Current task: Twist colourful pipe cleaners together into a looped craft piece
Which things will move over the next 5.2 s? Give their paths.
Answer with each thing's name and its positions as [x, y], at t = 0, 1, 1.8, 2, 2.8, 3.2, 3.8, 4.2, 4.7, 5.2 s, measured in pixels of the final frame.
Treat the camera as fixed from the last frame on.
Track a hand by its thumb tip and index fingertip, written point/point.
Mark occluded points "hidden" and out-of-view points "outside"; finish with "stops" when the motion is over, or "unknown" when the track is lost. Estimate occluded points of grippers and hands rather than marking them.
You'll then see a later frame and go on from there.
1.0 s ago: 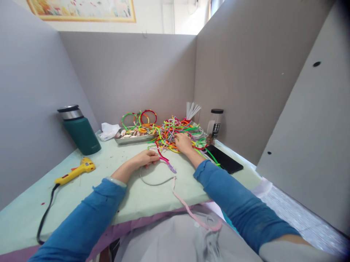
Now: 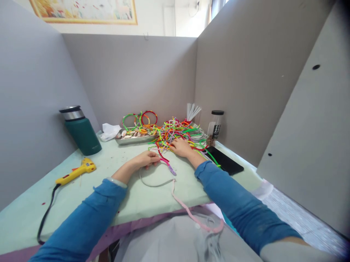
long pale pink pipe cleaner: hidden hidden [166, 111] [165, 105] [150, 146] [151, 139] [144, 136] [144, 146] [170, 149] [158, 160]
left hand: [163, 159]/[157, 163] [161, 157]/[157, 162] [156, 156]/[155, 160] [157, 157]/[157, 162] [151, 142]/[150, 145] [148, 139]/[148, 141] [139, 134]/[140, 135] [144, 136]/[147, 137] [165, 162]/[164, 167] [155, 142]/[158, 144]
right hand: [170, 146]/[172, 146] [171, 145]/[171, 145] [167, 108]/[168, 109] [167, 100]/[167, 101] [155, 152]/[150, 150] [160, 148]/[158, 148] [168, 143]/[169, 145] [174, 137]/[174, 136] [169, 133]/[165, 134] [156, 149]/[156, 156]

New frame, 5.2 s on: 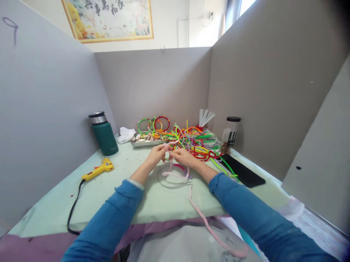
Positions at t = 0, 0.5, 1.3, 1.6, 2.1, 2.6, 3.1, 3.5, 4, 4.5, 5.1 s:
long pale pink pipe cleaner: [172, 164] [169, 170] [172, 176] [172, 176] [174, 178] [179, 184] [177, 186] [176, 190] stops
left hand: [170, 147]/[172, 149] [162, 143]/[164, 146] [172, 153]/[171, 154] [171, 154]/[170, 157] [173, 155]/[171, 159] [173, 155]/[172, 157] [171, 153]/[171, 154] stops
right hand: [171, 153]/[170, 160] [169, 159]/[169, 166] [174, 150]/[175, 156] [174, 152]/[176, 156] [175, 154]/[176, 156] [174, 152]/[173, 153] [172, 154]/[173, 157] stops

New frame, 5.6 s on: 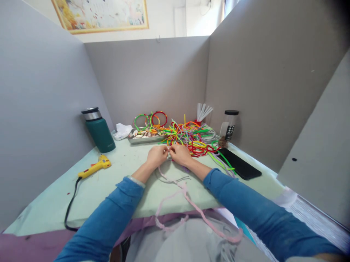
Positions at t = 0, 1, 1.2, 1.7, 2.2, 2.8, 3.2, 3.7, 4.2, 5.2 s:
long pale pink pipe cleaner: [176, 184] [174, 182] [173, 182] [173, 182] [175, 179] [175, 179] [175, 180] [175, 180] [175, 178] [174, 174]

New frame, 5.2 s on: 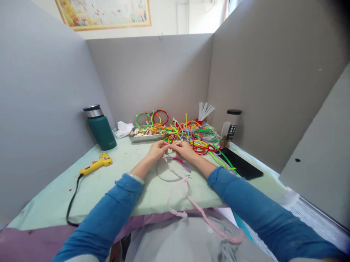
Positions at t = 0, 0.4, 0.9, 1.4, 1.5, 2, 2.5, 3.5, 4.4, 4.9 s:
long pale pink pipe cleaner: [175, 172] [175, 173] [173, 180] [173, 178] [173, 178] [170, 178] [173, 173] [168, 171] [166, 170] [163, 172]
left hand: [171, 145]/[169, 147] [172, 145]/[168, 147] [172, 147]/[170, 148] [172, 145]/[170, 147] [172, 145]/[171, 146] [173, 150]/[170, 151] [173, 148]/[174, 148] [173, 147]/[170, 149] [171, 145]/[167, 147] [175, 152]/[170, 154]
right hand: [170, 146]/[172, 149] [171, 146]/[172, 147] [172, 144]/[171, 145] [172, 141]/[173, 145] [173, 141]/[173, 144] [172, 143]/[174, 147] [181, 135]/[179, 139] [172, 143]/[174, 146] [173, 144]/[172, 146] [176, 138]/[175, 142]

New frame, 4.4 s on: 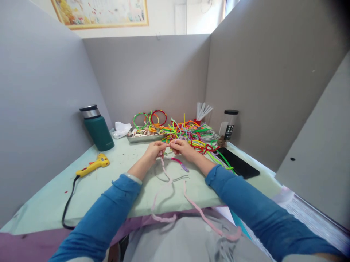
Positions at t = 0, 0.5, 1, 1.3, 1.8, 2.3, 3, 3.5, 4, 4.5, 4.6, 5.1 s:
long pale pink pipe cleaner: [165, 170] [161, 172] [165, 169] [163, 167] [164, 164] [158, 161] [167, 159] stops
left hand: [169, 145]/[165, 147] [173, 152]/[169, 154] [172, 148]/[172, 151] [173, 148]/[175, 151] [172, 148]/[173, 151] [171, 147]/[172, 151] [172, 148]/[173, 150] [172, 146]/[170, 147] stops
right hand: [171, 144]/[170, 146] [174, 138]/[174, 142] [171, 141]/[174, 146] [175, 137]/[178, 142] [172, 140]/[174, 146] [170, 144]/[171, 147] [178, 135]/[179, 140] [172, 142]/[172, 145] [171, 143]/[171, 146] [173, 140]/[173, 144] stops

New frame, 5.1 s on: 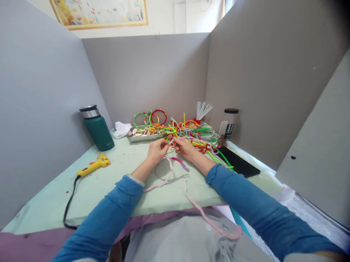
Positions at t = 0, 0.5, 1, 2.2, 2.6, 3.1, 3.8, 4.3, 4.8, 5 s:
long pale pink pipe cleaner: [168, 157] [168, 157] [166, 153] [168, 147] stops
right hand: [174, 138]/[175, 143] [171, 142]/[173, 144] [172, 143]/[173, 143] [169, 145]/[172, 147] [169, 146]/[171, 148] [170, 146]/[171, 149] [168, 145]/[169, 146] [171, 142]/[172, 143] stops

